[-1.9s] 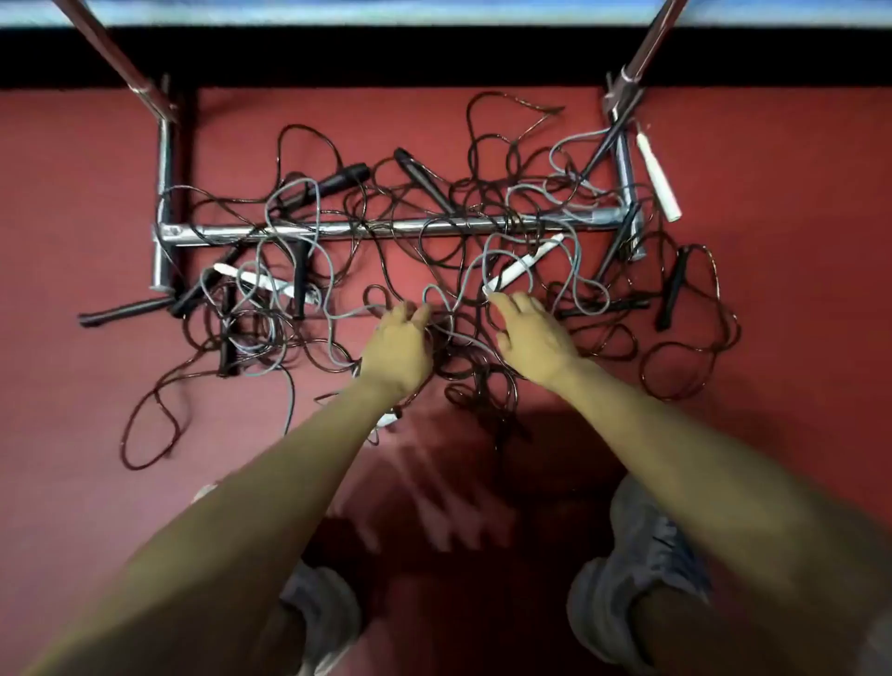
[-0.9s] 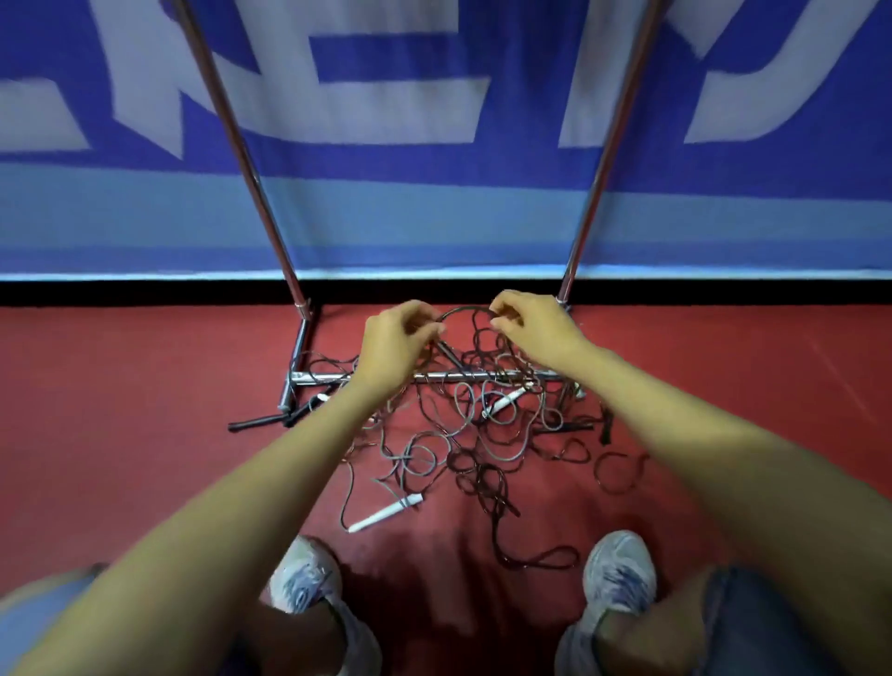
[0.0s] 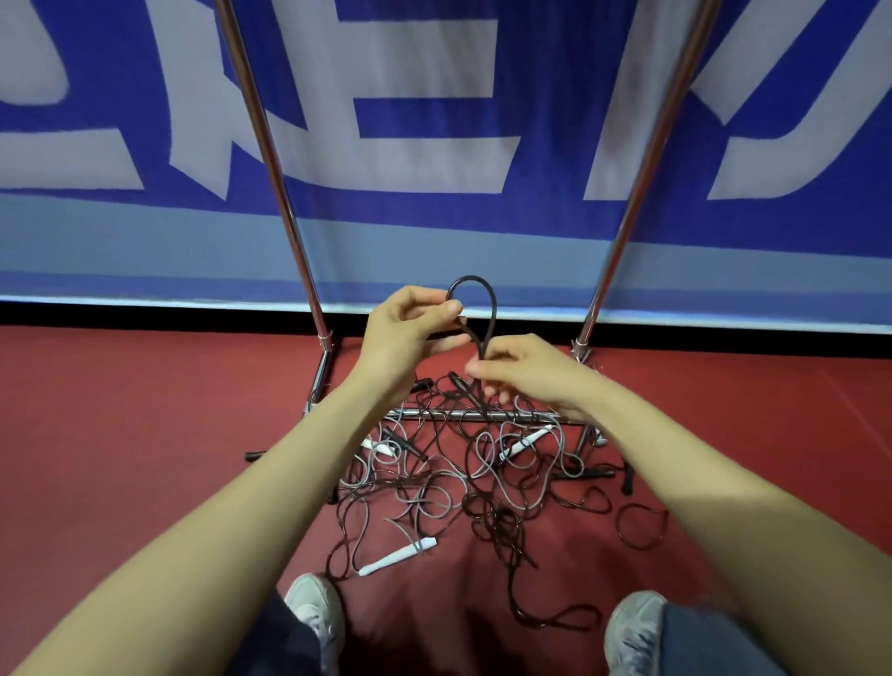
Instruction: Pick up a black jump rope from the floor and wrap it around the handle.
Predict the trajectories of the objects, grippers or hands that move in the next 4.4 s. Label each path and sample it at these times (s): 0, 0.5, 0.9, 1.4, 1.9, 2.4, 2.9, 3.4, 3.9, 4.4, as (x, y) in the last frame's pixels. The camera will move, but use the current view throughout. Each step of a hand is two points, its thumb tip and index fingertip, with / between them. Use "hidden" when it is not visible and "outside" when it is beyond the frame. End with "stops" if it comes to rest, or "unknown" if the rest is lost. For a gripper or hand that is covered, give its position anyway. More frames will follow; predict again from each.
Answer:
black jump rope: (488, 323) (513, 322) (510, 323) (494, 329) (482, 369) (478, 321) (468, 345) (479, 369) (481, 332) (468, 344)
left hand: (457, 308)/(451, 302) (495, 370)/(505, 375) (444, 391)/(445, 379) (486, 375)/(488, 382) (479, 365)/(478, 364) (422, 374)/(420, 368) (449, 425)/(450, 429) (479, 357)/(486, 339) (406, 365)/(406, 354) (486, 373)/(492, 351)
right hand: (466, 370)/(470, 378) (523, 298)/(513, 300) (577, 297)/(570, 298) (529, 289)/(518, 293) (487, 378)/(480, 351) (535, 351)/(538, 304) (509, 297)/(496, 310) (481, 349)/(478, 350) (525, 283)/(517, 293) (482, 315)/(475, 321)

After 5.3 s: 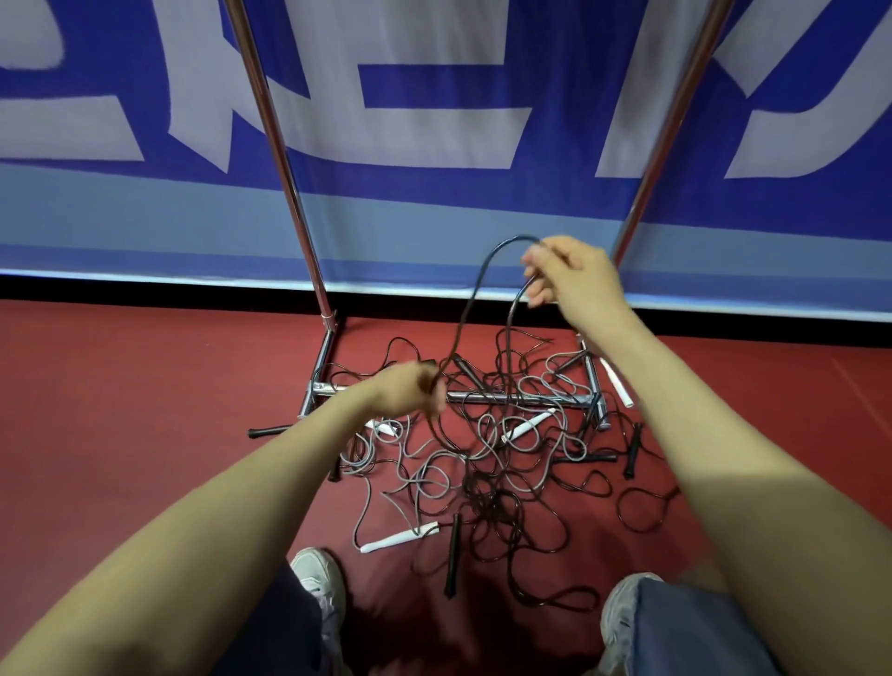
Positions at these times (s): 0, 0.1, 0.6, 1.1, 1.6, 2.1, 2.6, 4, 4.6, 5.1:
black jump rope: (467, 314) (479, 314) (495, 346) (487, 339) (485, 300) (480, 342) (479, 307) (428, 357) (369, 365) (473, 354)
left hand: (440, 405)/(438, 403) (428, 398)/(422, 399) (479, 331)/(480, 327) (436, 412)/(428, 397) (479, 306)/(474, 290) (463, 326)/(458, 328) (447, 378)/(442, 378) (456, 291)/(457, 298) (417, 288)/(415, 298) (480, 334)/(479, 319)
right hand: (531, 254)/(522, 267) (548, 268)/(537, 274) (485, 395)/(484, 331) (546, 342)/(541, 342) (496, 299)/(493, 304) (495, 350)/(497, 308) (542, 249)/(531, 252) (427, 503)/(431, 430) (503, 438)/(506, 451) (518, 330)/(509, 342)

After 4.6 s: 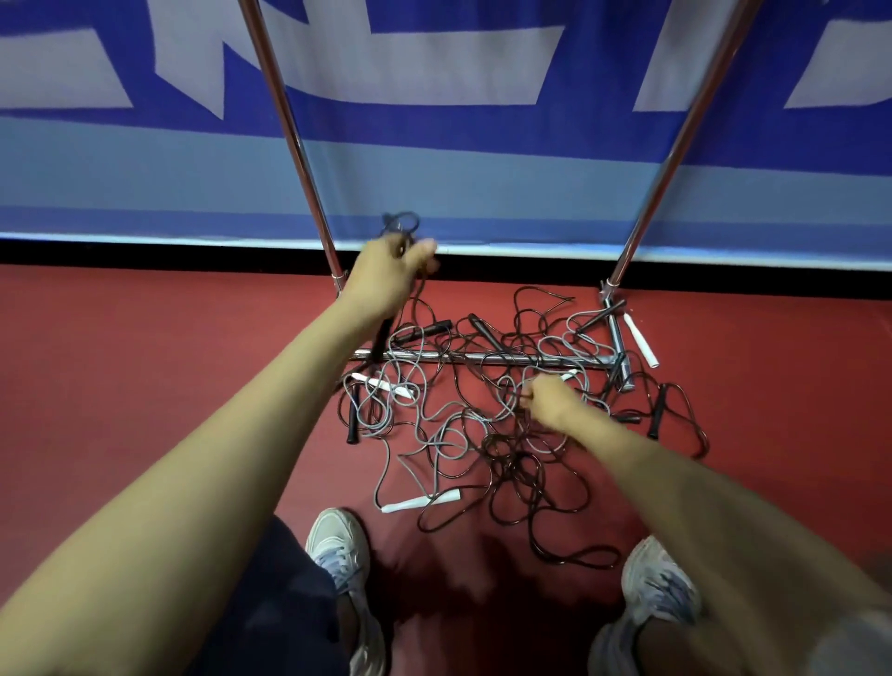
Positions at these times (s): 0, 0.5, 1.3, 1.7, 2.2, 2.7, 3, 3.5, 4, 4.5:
black jump rope: (386, 328) (500, 315) (460, 422) (476, 418) (454, 342) (424, 335) (405, 318) (484, 325) (435, 301) (447, 359)
left hand: (438, 242)/(435, 253) (508, 292)/(506, 276) (465, 426)/(460, 420) (486, 433)/(477, 412) (468, 345)/(471, 353) (431, 282)/(435, 281) (409, 260)/(411, 261) (505, 353)/(496, 349) (475, 268)/(472, 268) (465, 286)/(465, 310)
right hand: (527, 402)/(530, 414) (550, 288)/(540, 301) (502, 444)/(525, 392) (503, 405)/(512, 408) (504, 383)/(518, 376) (487, 389)/(502, 361) (452, 395)/(455, 393) (512, 276)/(499, 282) (470, 337)/(471, 344) (523, 261)/(527, 267)

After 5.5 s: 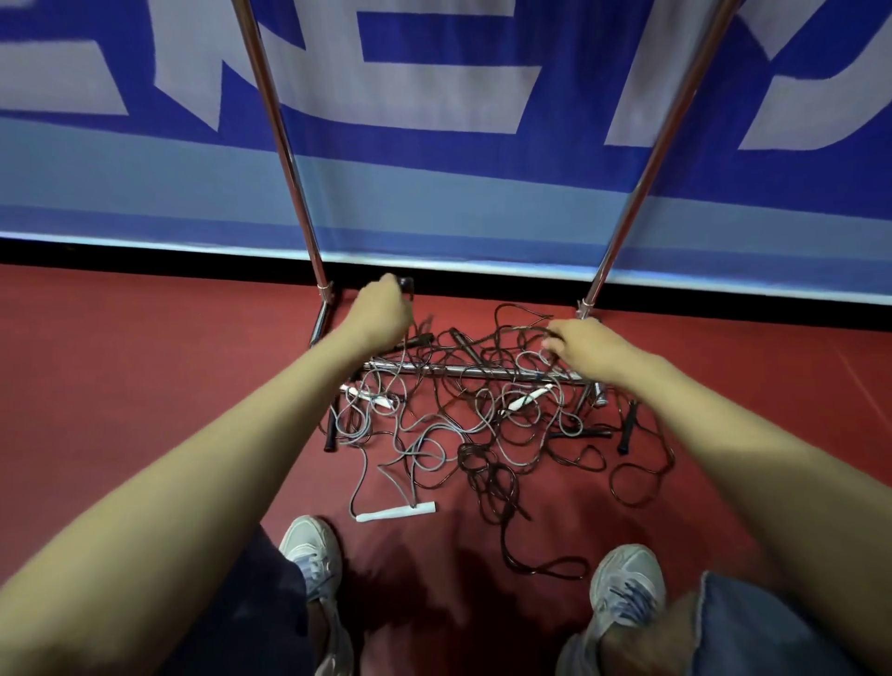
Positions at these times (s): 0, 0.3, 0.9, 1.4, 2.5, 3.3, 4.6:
black jump rope: (407, 295) (479, 309) (426, 303) (413, 288) (490, 322) (463, 413) (470, 243)
left hand: (406, 302)/(398, 301) (497, 321)/(488, 318) (443, 332)/(434, 288) (434, 245)/(439, 249) (517, 343)/(501, 344) (469, 416)/(462, 424) (459, 237)/(464, 228)
right hand: (542, 340)/(552, 351) (498, 314)/(506, 322) (521, 340)/(530, 342) (541, 371)/(549, 383) (498, 337)/(509, 345) (542, 420)/(532, 417) (550, 204)/(545, 200)

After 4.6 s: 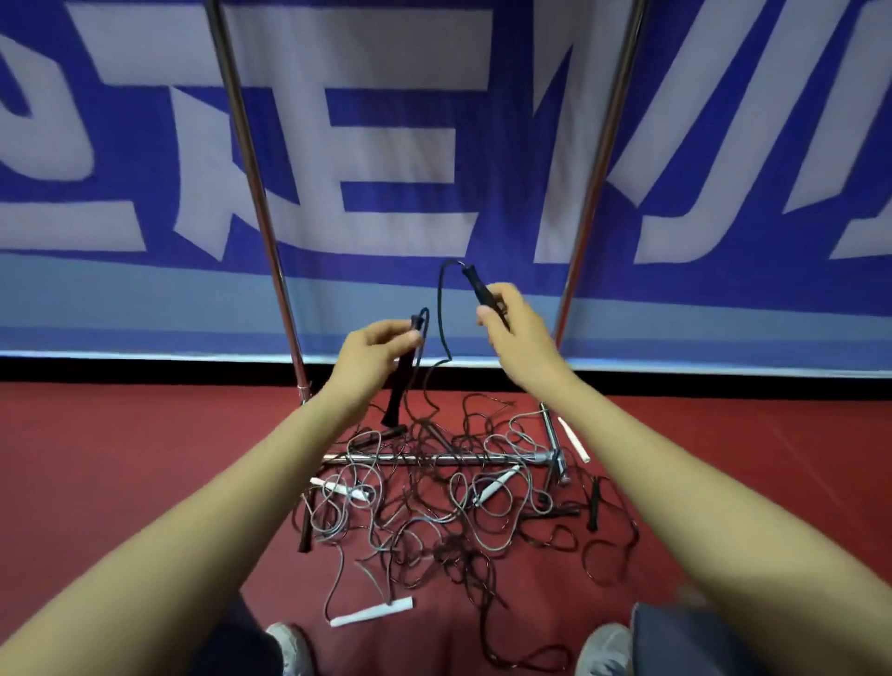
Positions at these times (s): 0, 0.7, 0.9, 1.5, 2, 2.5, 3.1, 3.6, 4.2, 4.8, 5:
black jump rope: (425, 342) (451, 380) (465, 378) (485, 327) (460, 334) (462, 336) (438, 360) (445, 368) (444, 355) (426, 336) (429, 335)
left hand: (417, 337)/(420, 331) (437, 355)/(424, 359) (419, 326)/(418, 321) (431, 361)/(440, 380) (455, 364)/(450, 352) (456, 368)/(459, 364) (407, 342)/(382, 324) (404, 332)/(377, 321) (439, 341)/(432, 330) (419, 323)/(401, 312) (424, 323)/(405, 313)
right hand: (481, 312)/(477, 310) (436, 371)/(428, 363) (447, 375)/(436, 358) (499, 344)/(483, 318) (455, 324)/(447, 318) (445, 333)/(444, 323) (433, 385)/(432, 327) (445, 400)/(441, 339) (431, 385)/(434, 327) (435, 380)/(437, 362) (435, 378)/(435, 348)

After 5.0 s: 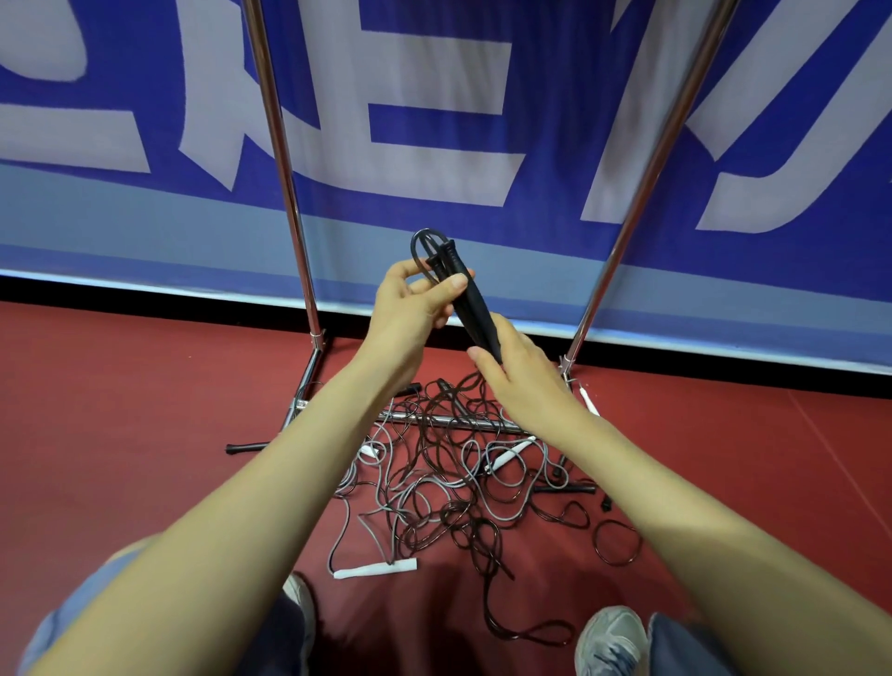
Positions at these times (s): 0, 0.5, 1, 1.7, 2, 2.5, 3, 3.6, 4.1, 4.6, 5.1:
black jump rope: (466, 295) (495, 259) (472, 295) (483, 357) (475, 306) (492, 274) (467, 292) (495, 365) (489, 319) (489, 294) (509, 282)
left hand: (462, 281)/(439, 267) (509, 315)/(498, 353) (432, 342)/(429, 343) (494, 374)/(483, 370) (486, 335)/(508, 361) (489, 319)/(465, 349) (471, 341)/(463, 351) (484, 354)/(485, 354) (486, 368)/(490, 361) (484, 324)/(482, 318) (476, 329)/(494, 347)
right hand: (468, 346)/(470, 311) (490, 313)/(480, 310) (493, 335)/(471, 325) (499, 370)/(498, 326) (497, 333)/(485, 304) (504, 311)/(485, 272) (498, 326)/(508, 298) (504, 375)/(506, 359) (512, 335)/(495, 295) (511, 319)/(496, 286) (524, 309)/(519, 266)

